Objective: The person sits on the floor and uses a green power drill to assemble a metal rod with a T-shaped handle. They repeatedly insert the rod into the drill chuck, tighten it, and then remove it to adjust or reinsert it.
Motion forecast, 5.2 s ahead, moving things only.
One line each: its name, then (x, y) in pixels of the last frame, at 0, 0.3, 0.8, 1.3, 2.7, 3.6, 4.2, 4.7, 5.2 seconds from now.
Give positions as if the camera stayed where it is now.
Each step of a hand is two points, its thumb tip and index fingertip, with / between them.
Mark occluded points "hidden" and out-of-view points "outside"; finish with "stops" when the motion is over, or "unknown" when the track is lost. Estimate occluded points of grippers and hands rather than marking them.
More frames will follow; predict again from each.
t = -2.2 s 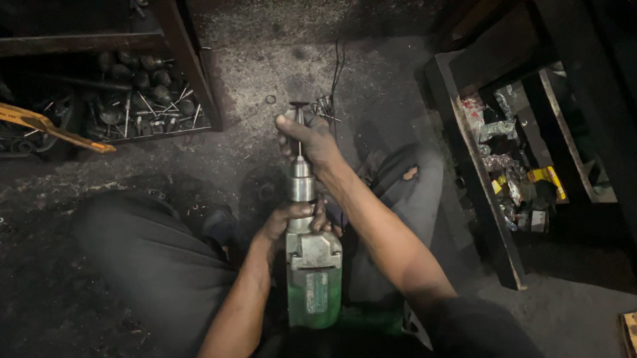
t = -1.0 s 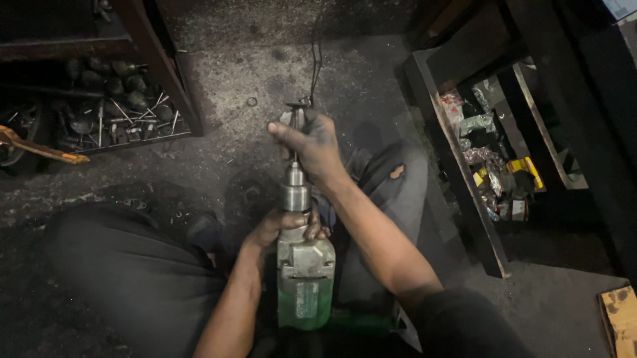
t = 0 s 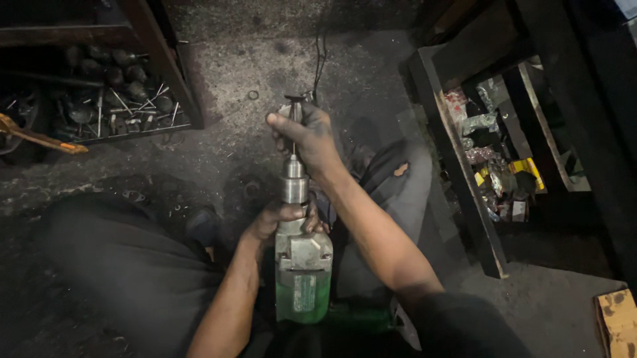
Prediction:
green power drill: (303, 258) (305, 258) (281, 251) (280, 243) (295, 255) (301, 248) stops
T-shaped metal rod (engine valve): (296, 117) (297, 121) (246, 124) (250, 120) (276, 129) (288, 124) stops
left hand: (300, 212)/(314, 212) (303, 217)/(316, 215) (268, 222)/(283, 211) (271, 209)/(287, 202) (281, 214)/(293, 212) (297, 210)/(308, 207) stops
right hand: (273, 119)/(277, 119) (271, 128)/(278, 125) (282, 186)/(278, 191) (283, 181)/(285, 181) (299, 97)/(271, 90) (311, 97)/(285, 95) (298, 116)/(287, 116) (302, 115)/(290, 113) (299, 111)/(290, 116)

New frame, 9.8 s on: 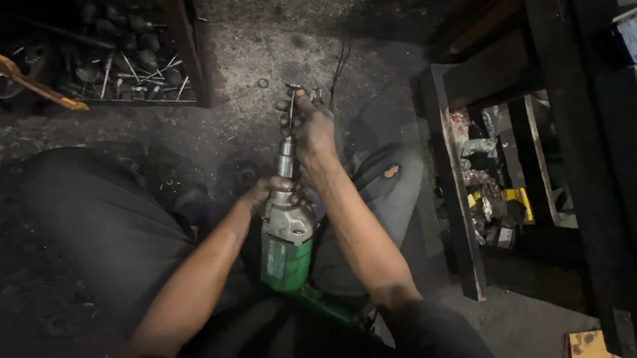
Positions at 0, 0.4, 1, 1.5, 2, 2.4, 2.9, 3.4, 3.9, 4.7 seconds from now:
green power drill: (288, 231) (285, 229) (285, 229) (288, 230) (289, 229) (291, 229) (287, 238) (288, 258) (270, 276) (272, 273)
T-shaped metal rod (engine valve): (292, 108) (289, 108) (288, 109) (295, 109) (295, 107) (292, 110) (298, 115) (303, 170) (236, 196) (234, 190)
left hand: (288, 185)/(301, 188) (285, 184)/(299, 186) (286, 183)/(299, 185) (289, 185)/(301, 188) (292, 185)/(305, 186) (296, 183)/(303, 185) (295, 194)/(305, 197) (296, 264)/(307, 246) (276, 286)/(290, 266) (275, 278)/(299, 248)
right hand: (302, 93)/(292, 93) (307, 94)/(296, 92) (305, 96)/(295, 93) (314, 86)/(298, 80) (312, 84)/(302, 74) (309, 96)/(303, 98) (327, 88)/(324, 79) (313, 102)/(301, 59) (182, 212)/(199, 154) (202, 180)/(208, 156)

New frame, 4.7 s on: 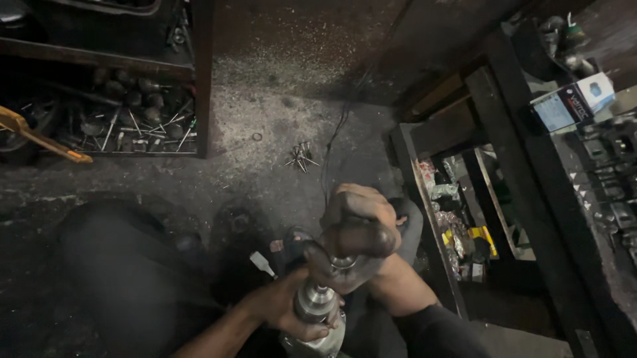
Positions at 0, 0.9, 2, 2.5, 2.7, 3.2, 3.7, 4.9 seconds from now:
green power drill: (317, 330) (313, 338) (314, 337) (310, 339) (311, 336) (303, 300) (301, 292) (315, 318)
T-shaped metal rod (engine valve): (341, 262) (335, 272) (330, 269) (324, 263) (325, 262) (306, 192) (305, 190) (344, 239)
left hand: (322, 335)/(338, 303) (316, 345)/(330, 316) (321, 345)/(333, 319) (316, 348)/(322, 327) (316, 344)/(322, 322) (309, 277)/(313, 266) (310, 253)/(311, 245) (331, 316)/(332, 299)
right hand: (303, 253)/(326, 237) (315, 241)/(330, 237) (292, 250)/(325, 241) (285, 256)/(314, 237) (286, 248)/(309, 234) (277, 174)/(291, 161) (279, 166)/(298, 146) (308, 237)/(349, 212)

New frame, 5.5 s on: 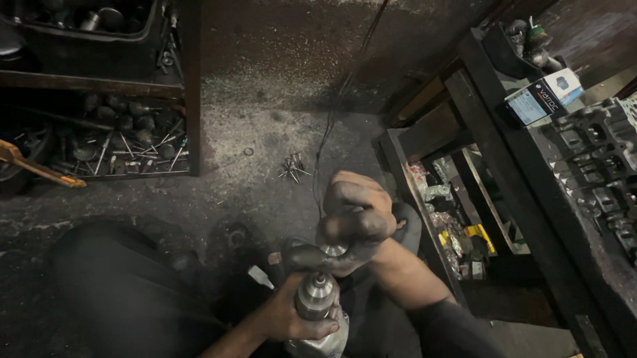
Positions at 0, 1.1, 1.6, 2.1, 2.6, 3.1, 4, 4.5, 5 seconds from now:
green power drill: (318, 330) (302, 300) (294, 295) (304, 294) (304, 298) (298, 297) (297, 295) (294, 293) (300, 292)
T-shaped metal rod (engine valve): (332, 251) (287, 186) (286, 189) (297, 189) (302, 191) (290, 191) (287, 191) (288, 187) (300, 185)
small grey sandpaper piece: hidden (316, 152) (291, 180) (297, 177) (301, 175) (286, 182) (302, 178) (294, 179) (304, 173)
left hand: (334, 329)/(334, 306) (311, 256)/(305, 245) (299, 250)/(303, 249) (309, 256)/(311, 254) (310, 257)/(308, 252) (307, 253)/(305, 255) (306, 252)/(303, 247) (300, 248)/(303, 247) (307, 249)/(307, 252)
right hand: (303, 238)/(329, 227) (318, 157)/(320, 143) (278, 185)/(280, 181) (287, 178)/(287, 181) (290, 175)/(292, 180) (277, 186)/(274, 187) (302, 185)/(280, 182) (304, 171)/(291, 177) (285, 173)/(289, 177)

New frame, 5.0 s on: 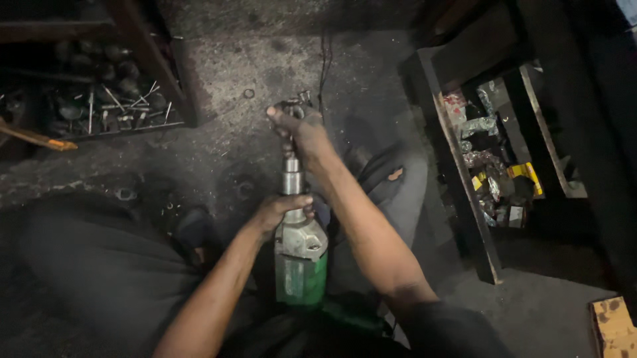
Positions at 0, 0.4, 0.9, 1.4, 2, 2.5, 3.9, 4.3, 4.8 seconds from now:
T-shaped metal rod (engine valve): (292, 127) (297, 128) (292, 129) (298, 129) (299, 137) (297, 138) (300, 128) stops

